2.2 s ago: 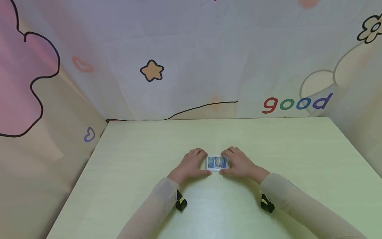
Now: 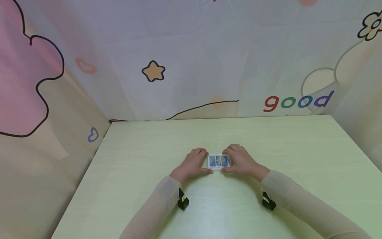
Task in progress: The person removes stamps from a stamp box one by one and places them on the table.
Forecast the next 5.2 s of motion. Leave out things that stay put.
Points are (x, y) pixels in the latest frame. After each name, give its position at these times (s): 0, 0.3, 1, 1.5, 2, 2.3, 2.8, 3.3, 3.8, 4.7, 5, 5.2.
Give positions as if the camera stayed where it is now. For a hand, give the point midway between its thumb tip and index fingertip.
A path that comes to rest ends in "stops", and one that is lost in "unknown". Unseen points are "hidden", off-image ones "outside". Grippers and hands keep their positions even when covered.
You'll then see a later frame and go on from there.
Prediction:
clear plastic box lid: (220, 160) (220, 160) (223, 157) (227, 155) (233, 156) (238, 155) (243, 156) (246, 158) (247, 160) stops
right hand: (222, 159) (223, 159) (225, 155) (230, 153) (236, 153) (240, 152) (244, 153) (248, 155) (249, 158) stops

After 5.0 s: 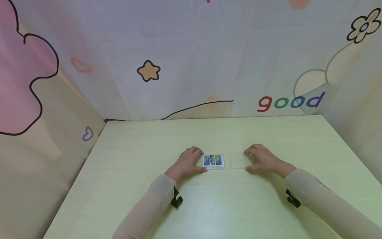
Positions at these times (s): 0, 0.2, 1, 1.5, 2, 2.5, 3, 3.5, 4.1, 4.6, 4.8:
right hand: (243, 159) (243, 159) (243, 159) (241, 155) (241, 150) (236, 149) (231, 150) (222, 152) (219, 156) stops

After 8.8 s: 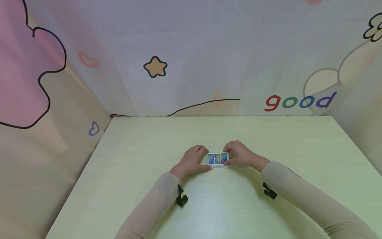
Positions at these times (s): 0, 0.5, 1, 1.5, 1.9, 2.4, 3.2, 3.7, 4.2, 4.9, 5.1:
blue-green picture stamp: (225, 158) (226, 159) (226, 159) (227, 158) (228, 158) (229, 159) (223, 164) (218, 172) (215, 181) stops
right hand: (223, 157) (225, 155) (227, 152) (228, 151) (230, 151) (231, 152) (226, 156) (221, 163) (216, 171) stops

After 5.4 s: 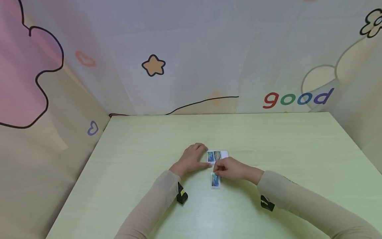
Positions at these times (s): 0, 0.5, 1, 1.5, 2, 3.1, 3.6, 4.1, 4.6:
right hand: (216, 171) (216, 170) (216, 169) (218, 167) (219, 162) (221, 154) stops

